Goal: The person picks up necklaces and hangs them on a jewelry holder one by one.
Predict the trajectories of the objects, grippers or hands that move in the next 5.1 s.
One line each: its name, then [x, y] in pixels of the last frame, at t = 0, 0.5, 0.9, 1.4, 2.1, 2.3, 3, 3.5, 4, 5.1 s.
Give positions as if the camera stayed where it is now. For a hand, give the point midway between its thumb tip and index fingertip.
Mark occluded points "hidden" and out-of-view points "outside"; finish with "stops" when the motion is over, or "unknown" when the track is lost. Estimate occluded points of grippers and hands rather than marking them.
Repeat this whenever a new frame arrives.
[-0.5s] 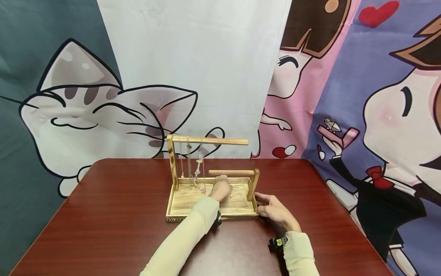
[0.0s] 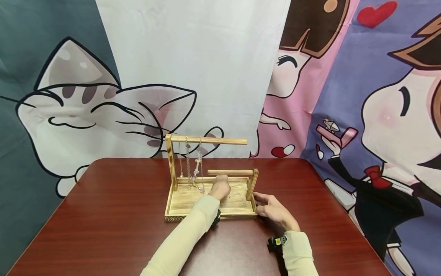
thin chain necklace: [236, 199] [236, 199] [236, 199] [237, 199] [234, 198] [229, 198] [214, 196] [205, 184] [204, 173] [211, 164]
left hand: [226, 188] [226, 189] [224, 191] [226, 197] [220, 196] [216, 197] [204, 180] [201, 164] [201, 151] [207, 143]

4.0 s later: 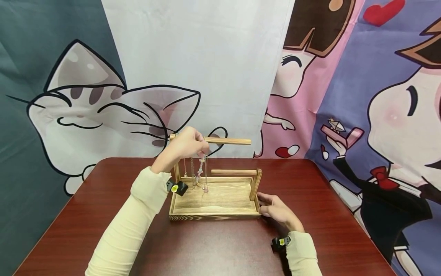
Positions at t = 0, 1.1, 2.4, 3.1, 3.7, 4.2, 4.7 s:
thin chain necklace: [207, 173] [214, 164] [242, 162] [237, 163] [226, 165] [217, 167] [212, 168]
left hand: [204, 151] [211, 143] [247, 144] [242, 145] [227, 145] [218, 147] [212, 147]

